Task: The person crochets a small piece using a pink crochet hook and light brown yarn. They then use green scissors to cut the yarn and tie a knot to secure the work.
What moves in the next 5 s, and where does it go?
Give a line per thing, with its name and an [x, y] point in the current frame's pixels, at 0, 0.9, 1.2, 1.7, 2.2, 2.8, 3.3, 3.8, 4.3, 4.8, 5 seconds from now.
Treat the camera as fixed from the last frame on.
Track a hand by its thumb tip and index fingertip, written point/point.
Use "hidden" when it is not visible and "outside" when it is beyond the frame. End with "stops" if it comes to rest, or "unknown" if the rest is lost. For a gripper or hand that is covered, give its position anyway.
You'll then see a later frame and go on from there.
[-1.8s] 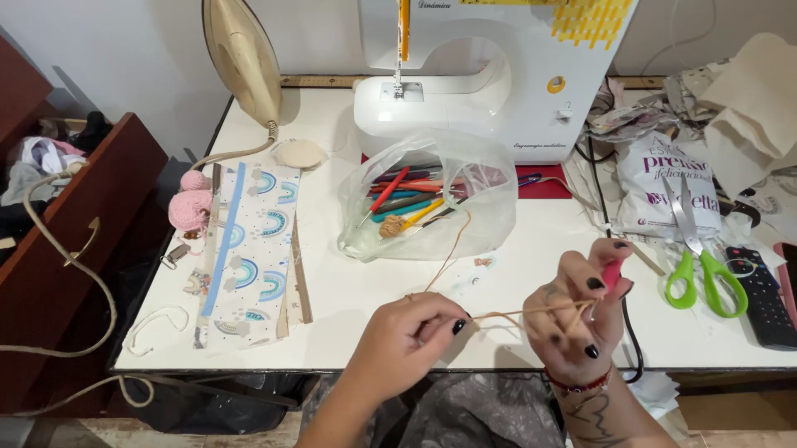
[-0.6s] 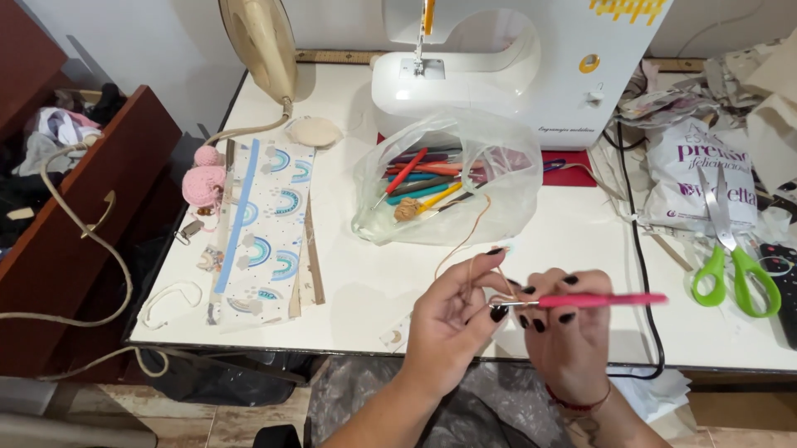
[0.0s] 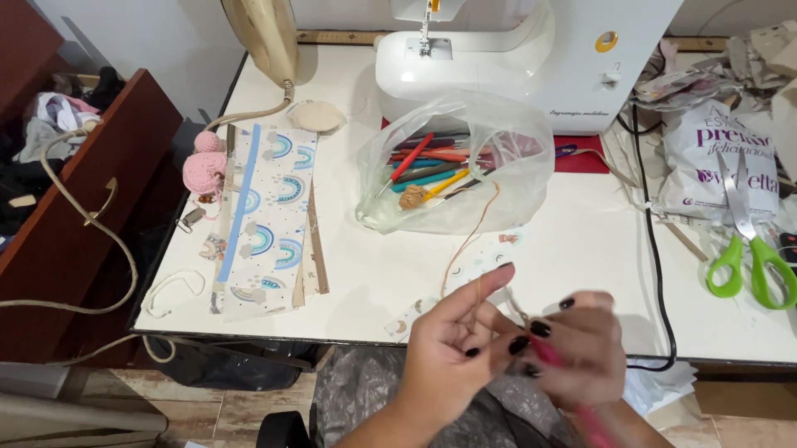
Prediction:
pink crochet hook: [554, 361] [611, 300] [571, 313] [561, 351] [622, 314] [575, 338] [581, 359] [582, 359] [588, 309] [553, 369] [631, 343]
light brown yarn: [521, 321] [500, 333] [499, 317] [521, 331] [513, 356] [516, 338] [515, 326] [513, 329] [513, 342] [517, 341] [504, 338]
left hand: [523, 345]/[506, 271] [483, 335]/[500, 298] [497, 330]/[505, 285] [501, 346]/[503, 284] [497, 369]/[510, 314] [508, 354]/[514, 294] [515, 338]/[509, 278] [513, 344]/[503, 278] [514, 349]/[518, 296] [509, 359]/[506, 288] [495, 354]/[501, 299]
right hand: [522, 356]/[533, 372] [600, 310]/[597, 290] [557, 325]/[549, 302] [547, 334]/[549, 341] [609, 327]/[604, 285] [558, 341]/[551, 326] [552, 350]/[543, 345] [552, 344]/[547, 357] [579, 319]/[566, 301] [533, 374]/[545, 392] [605, 348]/[614, 322]

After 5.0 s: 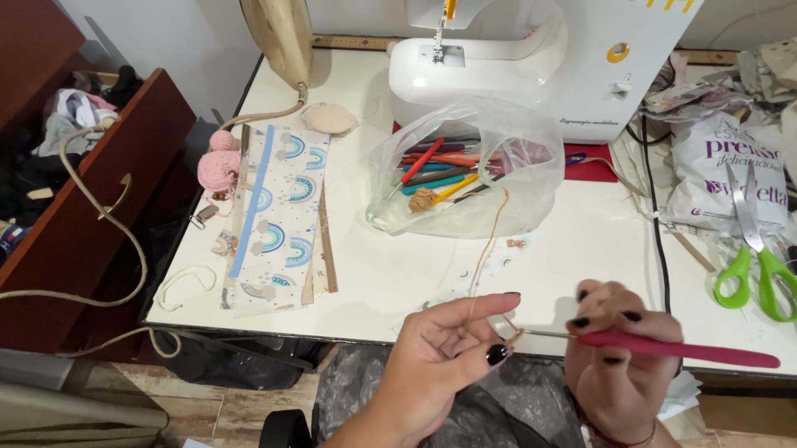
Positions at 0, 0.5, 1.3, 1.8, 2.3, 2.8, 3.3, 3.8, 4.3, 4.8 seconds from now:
pink crochet hook: [641, 345] [647, 337] [585, 406] [653, 336] [566, 345] [589, 320] [548, 372] [647, 344] [570, 337] [550, 380]
light brown yarn: [513, 337] [516, 344] [526, 338] [521, 349] [516, 342] [527, 334] [531, 322] [517, 347] [514, 344] [520, 339]
left hand: [505, 353]/[511, 299] [504, 355]/[512, 342] [515, 355]/[525, 307] [504, 368]/[517, 307] [526, 351]/[523, 291] [496, 345]/[517, 284] [528, 348]/[522, 285] [491, 358]/[520, 301] [503, 364]/[527, 296] [528, 367]/[518, 289]
right hand: [615, 350]/[624, 324] [618, 343]/[625, 314] [542, 351]/[548, 364] [630, 346]/[636, 306] [553, 352]/[546, 330] [584, 326]/[574, 316] [558, 350]/[526, 379] [621, 350]/[622, 329] [563, 347]/[555, 326] [523, 373]/[530, 403]

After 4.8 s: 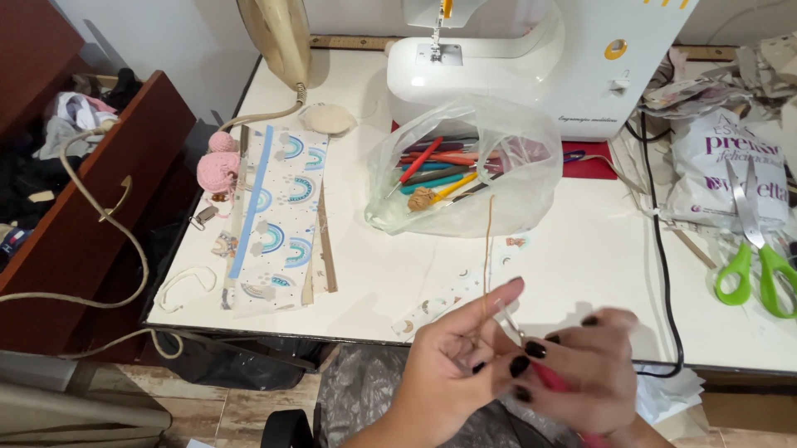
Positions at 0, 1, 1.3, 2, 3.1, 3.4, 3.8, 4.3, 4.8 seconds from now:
pink crochet hook: [548, 377] [604, 362] [607, 362] [629, 370] [575, 338] [541, 375] [644, 355] [556, 365] [637, 331]
light brown yarn: [518, 336] [529, 355] [525, 348] [520, 347] [512, 345] [524, 327] [511, 349] [528, 339] [514, 354]
left hand: [526, 364]/[516, 286] [524, 366]/[532, 304] [527, 359]/[524, 294] [521, 360]/[523, 292] [495, 361]/[522, 306] [516, 355]/[513, 289] [489, 361]/[515, 304] [509, 353]/[524, 312] [487, 368]/[518, 311]
right hand: [522, 370]/[528, 400] [573, 365]/[558, 350] [583, 361]/[577, 346] [584, 360]/[561, 350] [571, 349]/[559, 338] [501, 372]/[511, 387] [617, 359]/[623, 334] [552, 384]/[551, 339] [614, 336]/[609, 324]

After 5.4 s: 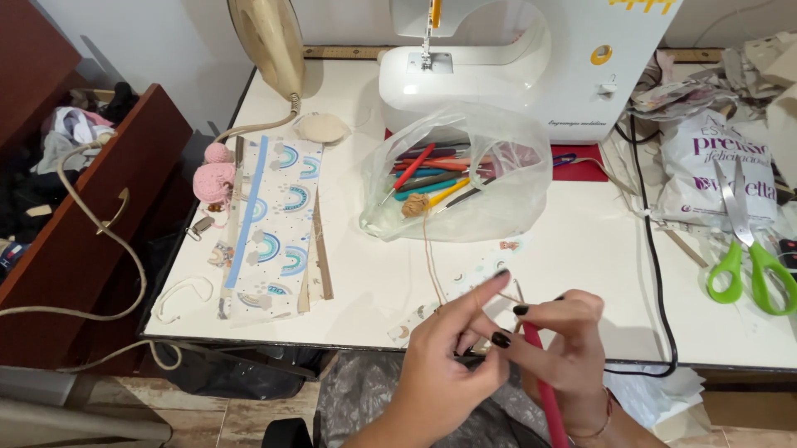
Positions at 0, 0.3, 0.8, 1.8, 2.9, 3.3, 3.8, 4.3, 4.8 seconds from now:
pink crochet hook: [540, 367] [564, 340] [597, 291] [560, 324] [588, 299] [550, 297] [532, 361] [581, 315] [571, 290]
light brown yarn: [514, 324] [511, 327] [494, 332] [503, 315] [489, 329] [493, 335] [502, 317] [492, 325] [496, 332]
left hand: [492, 349]/[503, 278] [500, 347]/[500, 272] [476, 347]/[491, 289] [493, 321]/[495, 272] [469, 339]/[500, 297] [479, 338]/[500, 294] [497, 338]/[484, 271] [489, 336]/[484, 264] [473, 337]/[493, 290]
right hand: [510, 327]/[498, 342] [548, 333]/[531, 333] [587, 303]/[574, 262] [533, 319]/[523, 303] [569, 308]/[558, 286] [548, 302]/[529, 286] [512, 338]/[493, 340] [562, 317]/[555, 295] [566, 300]/[550, 274]

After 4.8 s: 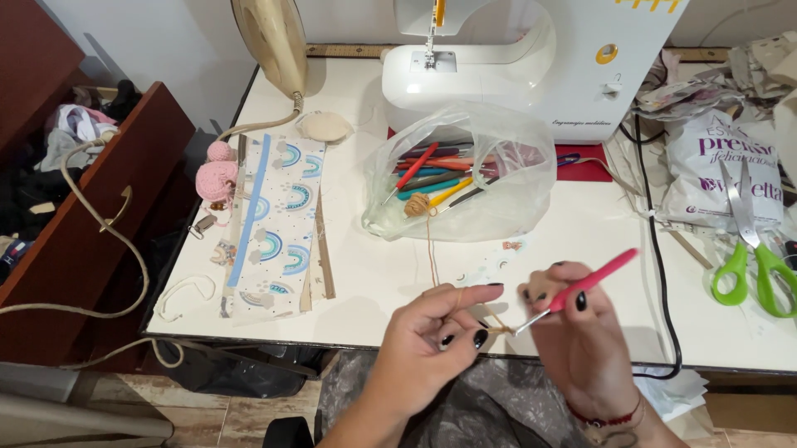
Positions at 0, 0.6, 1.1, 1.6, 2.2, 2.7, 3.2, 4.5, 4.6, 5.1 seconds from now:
pink crochet hook: [575, 289] [538, 354] [606, 301] [542, 310] [571, 304] [535, 362] [617, 315] [618, 311] [612, 304] [608, 301]
light brown yarn: [499, 331] [509, 320] [498, 334] [506, 323] [514, 311] [510, 315] [501, 327] [502, 329] [503, 332] [502, 337]
left hand: [476, 336]/[497, 288] [503, 344]/[497, 263] [483, 346]/[495, 282] [501, 333]/[509, 274] [508, 320]/[512, 267] [514, 331]/[509, 266] [492, 333]/[506, 284] [488, 338]/[507, 293] [481, 340]/[505, 321] [473, 347]/[511, 297]
right hand: [571, 299]/[554, 273] [506, 345]/[507, 358] [588, 308]/[571, 296] [524, 316]/[519, 296] [557, 307]/[547, 292] [515, 346]/[501, 370] [590, 319]/[579, 296] [592, 316]/[578, 302] [595, 313]/[578, 297] [589, 313]/[578, 290]

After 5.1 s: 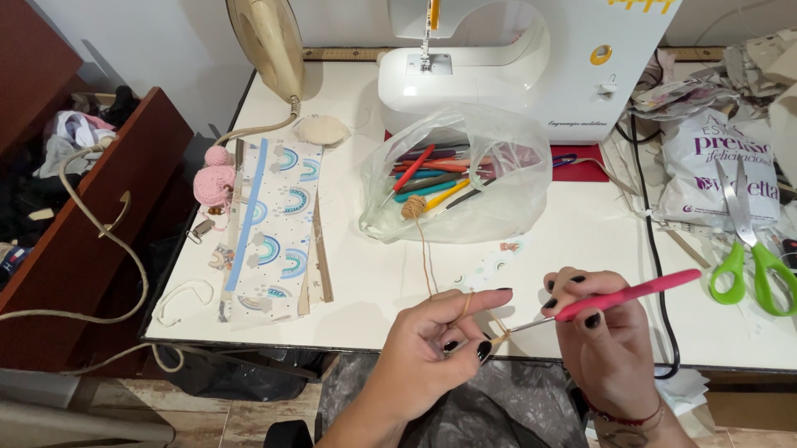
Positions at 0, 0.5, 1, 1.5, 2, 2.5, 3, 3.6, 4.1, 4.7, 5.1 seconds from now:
pink crochet hook: [604, 301] [569, 306] [573, 347] [611, 299] [591, 320] [584, 311] [579, 283] [544, 307] [569, 267] [572, 270] [591, 264]
light brown yarn: [499, 339] [505, 315] [510, 324] [505, 329] [499, 310] [498, 318] [494, 332] [502, 316] [512, 292] [507, 298] [509, 286]
left hand: [471, 349]/[507, 298] [496, 329]/[502, 271] [503, 345]/[496, 265] [489, 337]/[502, 287] [489, 332]/[493, 267] [484, 347]/[492, 266] [467, 340]/[496, 288] [506, 343]/[516, 271] [478, 316]/[485, 293] [499, 340]/[497, 332] [489, 331]/[507, 328]
right hand: [586, 313]/[574, 291] [551, 311]/[543, 292] [546, 335]/[538, 337] [594, 305]/[581, 290] [561, 313]/[555, 296] [556, 309]/[559, 294] [567, 296]/[558, 277] [529, 312]/[520, 297] [557, 267]/[549, 249] [549, 268]/[544, 247] [569, 260]/[565, 236]

